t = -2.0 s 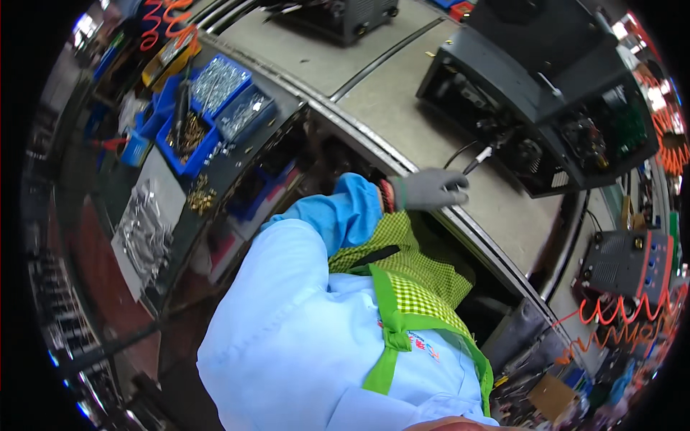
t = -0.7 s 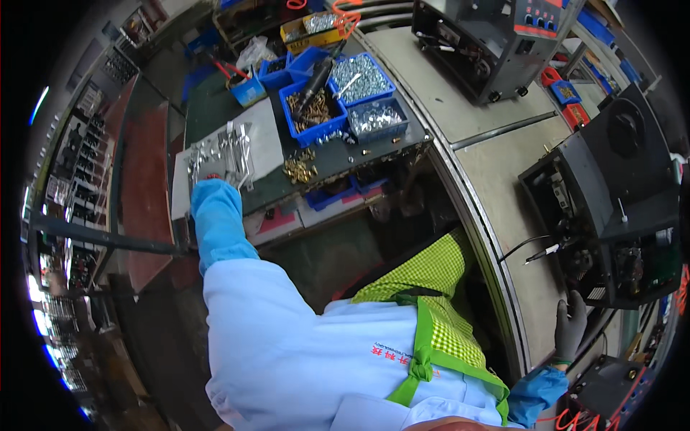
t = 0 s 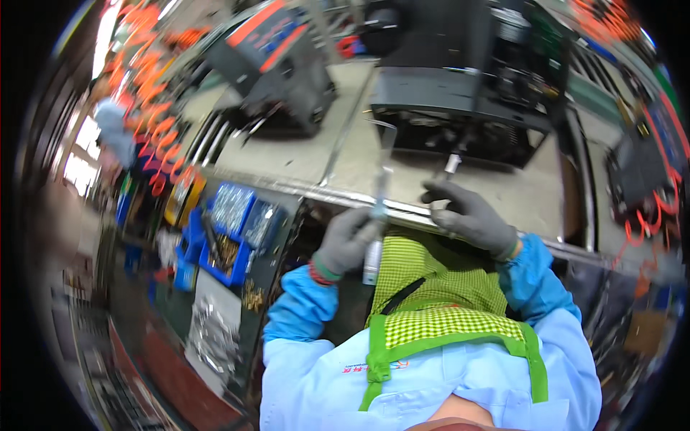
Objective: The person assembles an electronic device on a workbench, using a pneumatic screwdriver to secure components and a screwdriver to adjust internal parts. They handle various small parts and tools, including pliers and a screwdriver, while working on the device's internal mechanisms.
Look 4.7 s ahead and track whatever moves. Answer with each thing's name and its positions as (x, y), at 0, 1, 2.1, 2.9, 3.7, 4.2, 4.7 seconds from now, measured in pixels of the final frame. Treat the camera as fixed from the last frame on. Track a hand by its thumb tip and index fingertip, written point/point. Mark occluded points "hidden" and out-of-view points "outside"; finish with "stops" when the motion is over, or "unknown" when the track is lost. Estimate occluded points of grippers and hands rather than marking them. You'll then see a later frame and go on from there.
bent silver metal strip: (381, 199) (512, 225) (516, 211) (532, 168) hidden hidden hidden
left hand: (374, 225)/(378, 219) (523, 179)/(525, 171) (533, 185)/(532, 190) (536, 180)/(534, 165) (495, 162)/(488, 154) (495, 168)/(491, 160) (506, 171)/(502, 161)
right hand: (443, 215)/(434, 187) (520, 209)/(512, 212) (512, 210)/(510, 213) (524, 225)/(527, 214) (527, 156)/(520, 163) (506, 146)/(511, 143) (513, 148)/(514, 142)

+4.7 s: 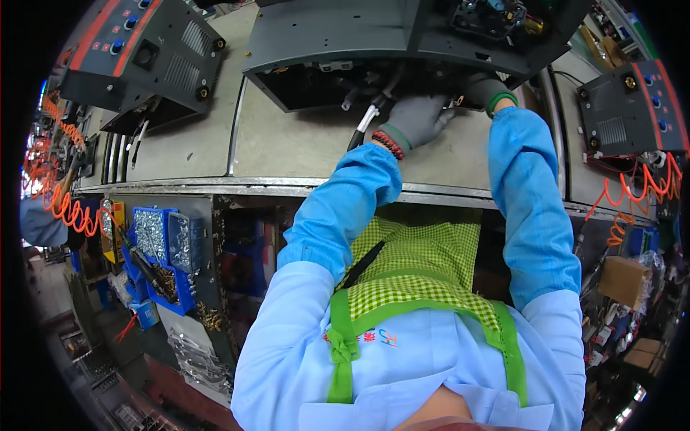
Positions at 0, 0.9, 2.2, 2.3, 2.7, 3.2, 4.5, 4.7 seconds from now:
left hand: (453, 114)/(444, 101) (474, 108)/(469, 103) (476, 101)/(472, 98) (476, 99)/(470, 96) (488, 97)/(480, 95) (483, 104)/(481, 104) (503, 110)/(493, 92) (500, 102)/(488, 87)
right hand: (457, 80)/(456, 71) (467, 70)/(466, 64) (476, 69)/(474, 64) (474, 68)/(473, 63) (480, 73)/(478, 68) (487, 78)/(484, 74) (499, 118)/(511, 101) (494, 123)/(510, 103)

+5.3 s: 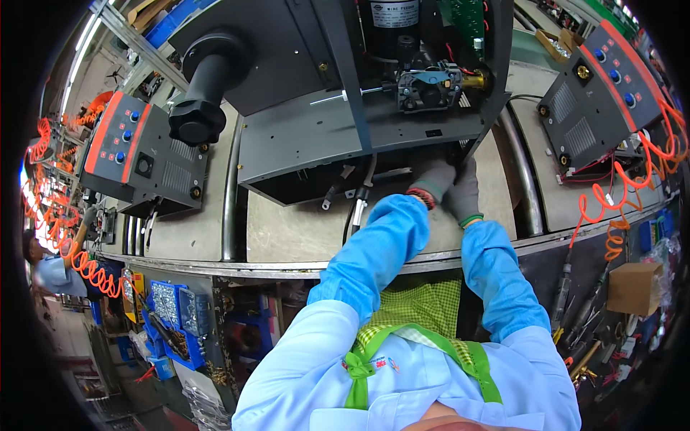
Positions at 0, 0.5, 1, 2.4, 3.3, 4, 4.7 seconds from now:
right hand: (450, 172)/(463, 151) (453, 172)/(461, 154) (453, 171)/(462, 152) (452, 169)/(461, 152) (453, 169)/(461, 150) (445, 156)/(448, 149) (457, 131)/(459, 125)

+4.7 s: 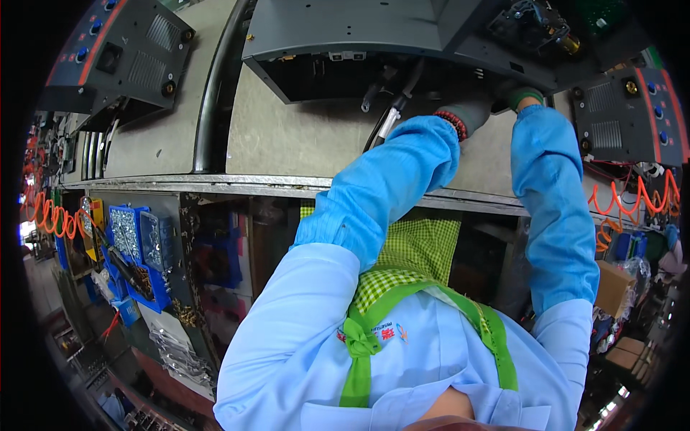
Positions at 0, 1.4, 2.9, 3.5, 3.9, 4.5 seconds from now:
left hand: (491, 99)/(484, 92) (497, 92)/(495, 81) (507, 98)/(503, 97) (505, 103)/(499, 96) (503, 102)/(498, 95) (503, 100)/(496, 85)
right hand: (497, 73)/(498, 67) (492, 75)/(492, 69) (489, 109)/(493, 104) stops

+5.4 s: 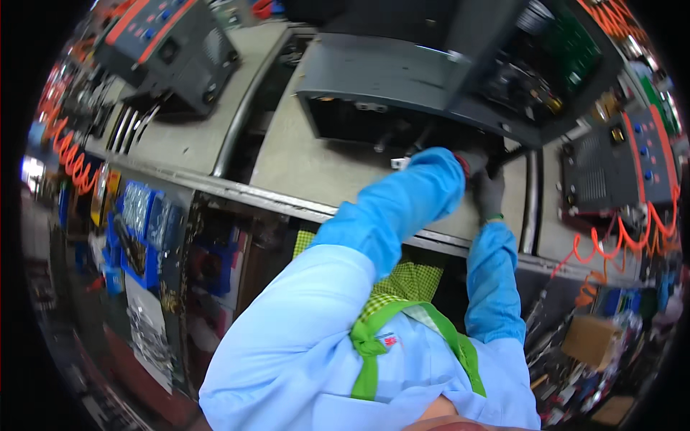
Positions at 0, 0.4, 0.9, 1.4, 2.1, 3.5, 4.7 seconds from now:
bent silver metal strip: (403, 163) (439, 156) (439, 156) (439, 156) (439, 156) (439, 156) (449, 137)
pneumatic screwdriver with orange coiled hose: (536, 312) hidden hidden hidden (524, 332) (394, 284) (404, 223)
left hand: (484, 154)/(481, 146) (483, 197)/(483, 180) (167, 283)/(164, 278) (162, 272)/(156, 266) (334, 184)/(341, 175) (357, 170)/(358, 149) (400, 125)/(398, 113)
right hand: (481, 167)/(484, 159) (489, 157)/(487, 150) (515, 173)/(516, 163) (570, 238)/(578, 224) (532, 310)/(528, 304) (419, 290)/(392, 304) (424, 224)/(401, 230)

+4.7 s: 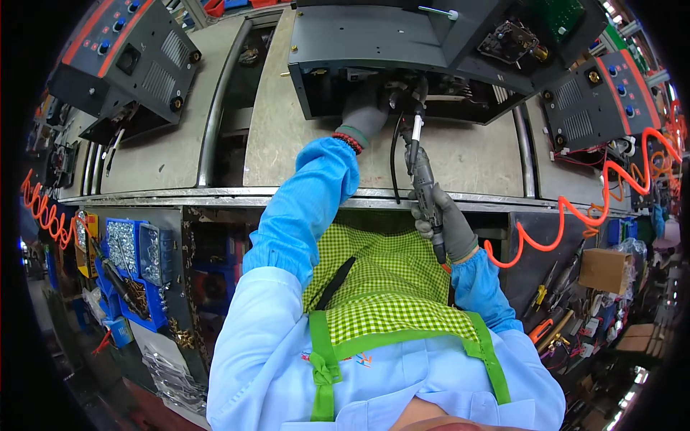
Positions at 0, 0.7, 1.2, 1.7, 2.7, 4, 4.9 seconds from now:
pneumatic screwdriver with orange coiled hose: (424, 189) (392, 175) (377, 174) (368, 168) (411, 173) (422, 209) (466, 234)
left hand: (389, 93)/(385, 82) (392, 94)/(392, 78) (394, 93)/(399, 78) (390, 91)/(393, 78) (380, 101)/(377, 89) (173, 328)/(171, 329) (360, 214)/(366, 201)
right hand: (437, 187)/(414, 198) (409, 173)/(380, 185) (398, 164)/(365, 173) (391, 158)/(351, 171) (428, 164)/(398, 176) (434, 216)/(414, 218) (463, 269)/(455, 245)

